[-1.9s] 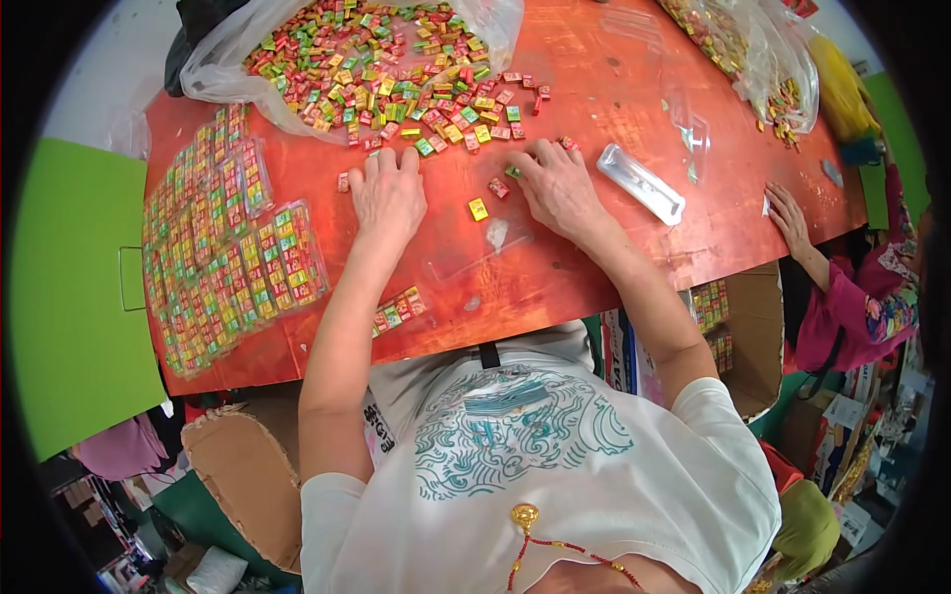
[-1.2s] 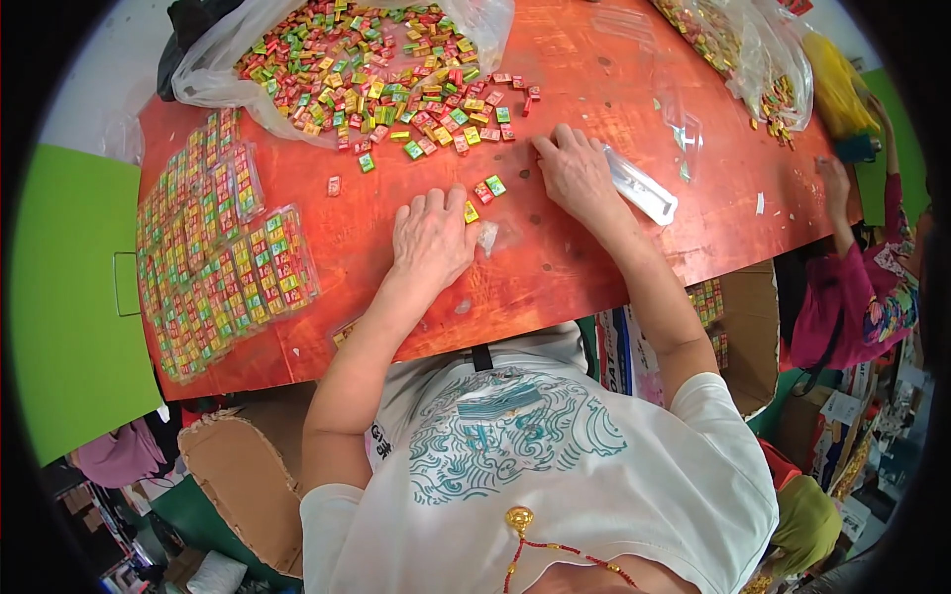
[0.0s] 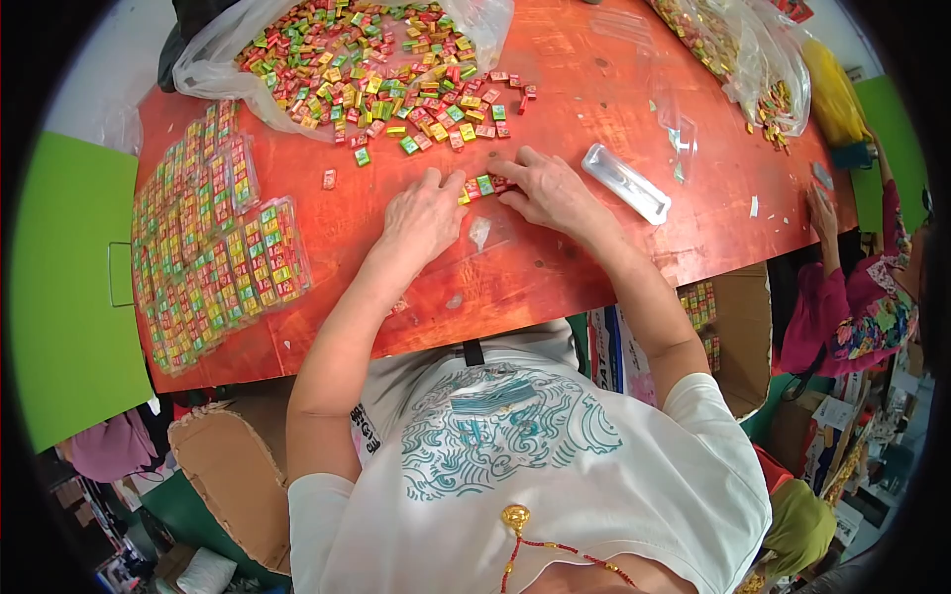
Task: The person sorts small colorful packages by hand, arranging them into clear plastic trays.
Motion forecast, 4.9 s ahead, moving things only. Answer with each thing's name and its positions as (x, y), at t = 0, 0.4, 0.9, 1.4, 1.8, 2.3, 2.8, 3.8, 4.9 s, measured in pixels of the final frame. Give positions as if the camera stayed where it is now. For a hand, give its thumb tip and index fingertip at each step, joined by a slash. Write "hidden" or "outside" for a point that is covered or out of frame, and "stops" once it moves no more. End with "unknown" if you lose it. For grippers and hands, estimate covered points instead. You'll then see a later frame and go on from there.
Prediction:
clear plastic tray: (473, 241) (473, 241) (467, 248) (480, 178) (484, 183) (472, 202) (454, 202) stops
green wrapped candy: (484, 184) (476, 194) (477, 232) (495, 181) (483, 189) (469, 199) (469, 199) hidden hidden
red wrapped candy: (473, 189) (463, 200) (463, 237) (483, 179) (470, 188) (456, 199) (456, 199) hidden hidden
yellow wrapped candy: (464, 196) (453, 206) (453, 246) (468, 176) (459, 183) (449, 191) (439, 199) hidden hidden
left hand: (458, 210)/(454, 180) (451, 216)/(451, 193) (447, 260)/(444, 222) (459, 224)/(461, 183) (450, 226)/(459, 186) (442, 220)/(443, 183) (420, 179)/(424, 143) (394, 173)/(392, 147) (399, 168)/(392, 141)
right hand: (506, 193)/(493, 164) (495, 205)/(489, 182) (501, 241)/(494, 208) (524, 211)/(514, 188) (497, 215)/(494, 203) (477, 141)/(474, 118) (478, 162)/(465, 141) (431, 160)/(429, 145) (713, 147)/(740, 132)

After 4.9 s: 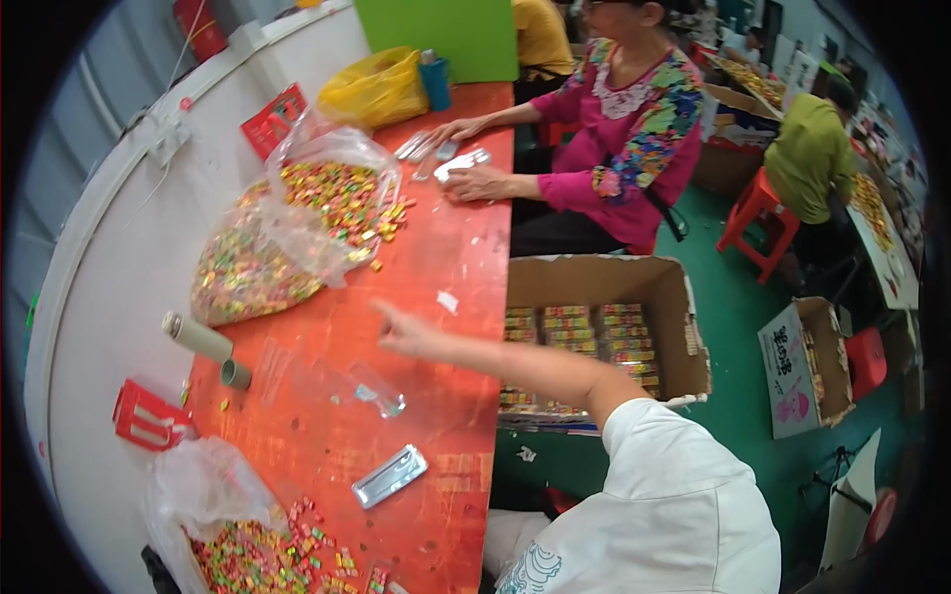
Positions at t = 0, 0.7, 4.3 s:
right hand: (381, 342)/(370, 297) (426, 429)/(400, 393) (421, 422)/(408, 407)

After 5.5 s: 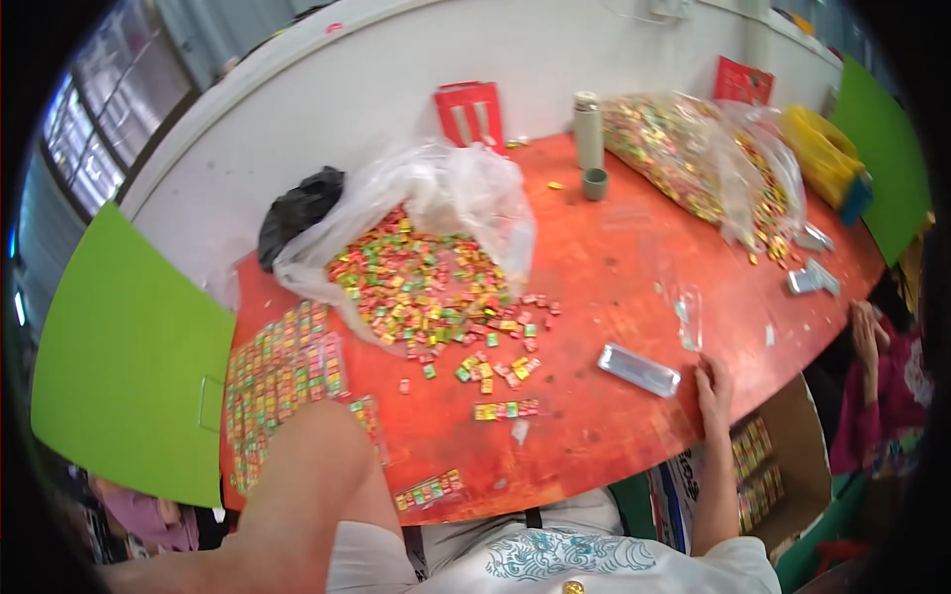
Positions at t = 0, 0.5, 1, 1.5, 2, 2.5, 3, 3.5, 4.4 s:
black plastic bag: (297, 211) (297, 211) (297, 211) (297, 211) (275, 203) (286, 197) (275, 176) (444, 143) (592, 316)
right hand: (699, 372)/(702, 355) (704, 367)/(704, 352) (705, 365)/(705, 351) (715, 380)/(717, 366) (721, 384)/(724, 370) (719, 377)/(722, 366) (577, 314)/(572, 282) (540, 336)/(563, 256) (590, 172)/(609, 119)

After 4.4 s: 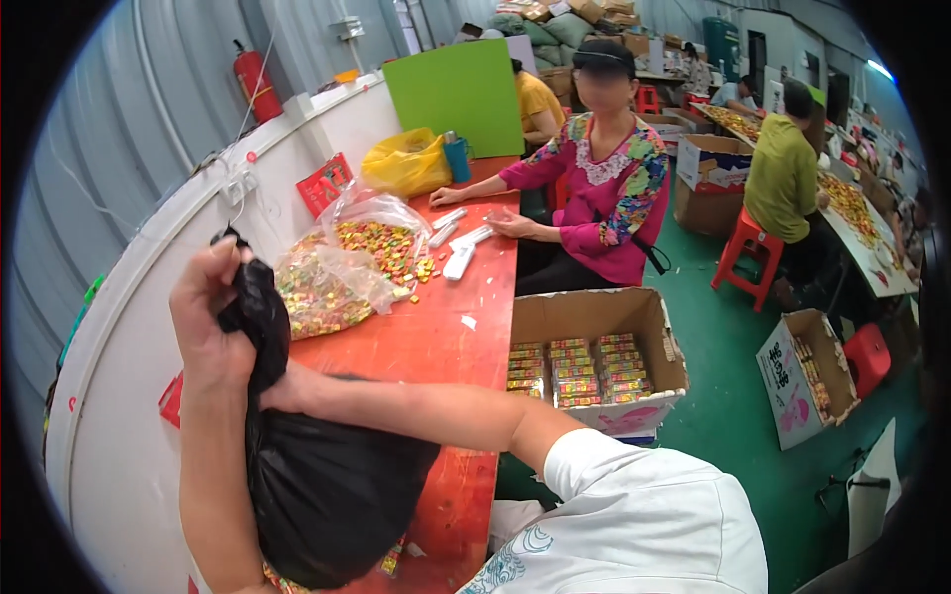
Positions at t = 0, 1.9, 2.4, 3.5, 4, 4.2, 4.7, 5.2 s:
black plastic bag: (324, 468) (294, 430) (292, 449) (301, 468) (306, 484) (281, 491) (264, 493) (239, 528)
left hand: (218, 239)/(212, 267) (296, 501)/(287, 487) (298, 515)/(302, 499) (309, 551)/(315, 539) (175, 525)/(150, 522) (193, 495)/(179, 499) (259, 518)/(260, 516) (204, 481)/(174, 478)
right hand: (245, 408)/(229, 369) (300, 300)/(287, 293) (267, 404)/(263, 377) (252, 448)/(247, 424) (322, 425)/(319, 415) (330, 390)/(331, 399) (262, 323)/(261, 337) (238, 347)/(257, 353)

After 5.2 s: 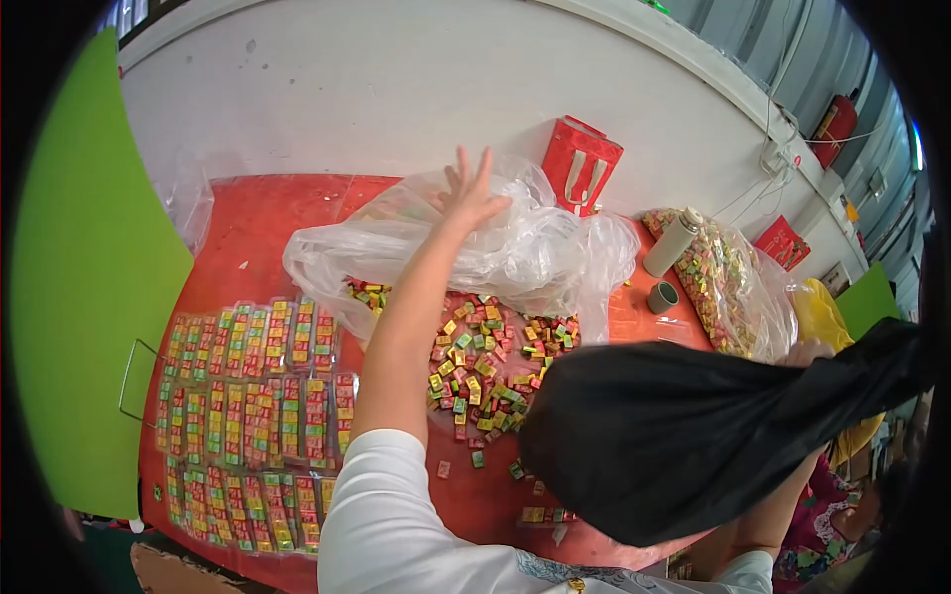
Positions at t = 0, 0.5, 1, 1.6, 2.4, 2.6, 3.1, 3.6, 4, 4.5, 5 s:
black plastic bag: (669, 434) (673, 428) (668, 268) (450, 163) (491, 184) stops
clear plastic bag of colorful candies: (468, 282) (484, 285) (429, 306) (451, 304) (500, 304) (508, 301) (472, 318) (498, 311) (522, 286) (537, 287) (541, 290)
left hand: (508, 201)/(488, 151) (523, 177)/(519, 180) (524, 318)/(518, 316) (549, 340)/(542, 338) (590, 190)/(591, 175) (548, 173)/(543, 131) (340, 247)/(335, 239) (478, 233)/(473, 209) (426, 245)/(387, 224) (490, 273)/(486, 244) (443, 281)/(458, 243)
right hand: (830, 367)/(817, 380) (804, 367)/(791, 372) (779, 152)/(774, 150) (498, 143)/(505, 128) (557, 278)/(580, 229) (572, 253)/(583, 231) (498, 285)/(506, 230) (534, 231)/(525, 215) (622, 164)/(617, 160) (659, 187)/(656, 171) (580, 109)/(582, 97)

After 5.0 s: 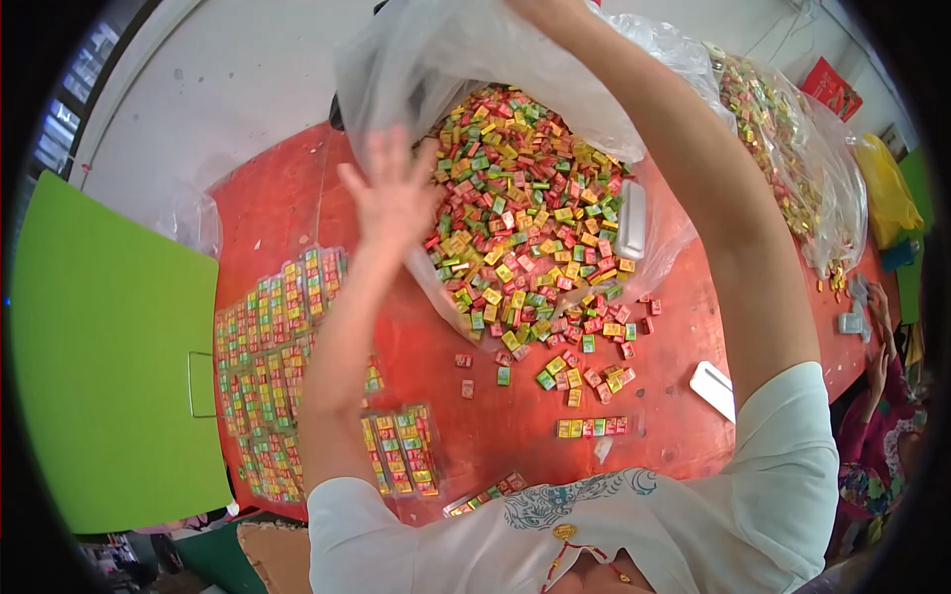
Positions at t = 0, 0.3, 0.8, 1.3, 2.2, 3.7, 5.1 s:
clear plastic bag of colorful candies: (528, 171) (517, 169) (519, 207) (533, 198) (528, 235) stops
clear plastic tray: (597, 428) (597, 428) (597, 428) (597, 428) (597, 428) (580, 449) (596, 432)
left hand: (432, 190)/(432, 146) (399, 152)/(382, 130) (386, 186)/(379, 159) (460, 299)/(487, 260) (504, 355)/(457, 311) (606, 465)/(614, 440) (600, 434)/(608, 398)
right hand: outside (551, 80)/(513, 70) (603, 112)/(584, 62) (622, 260)/(617, 245) (634, 368)/(639, 329) (629, 399)/(627, 379) (643, 405)/(645, 389)

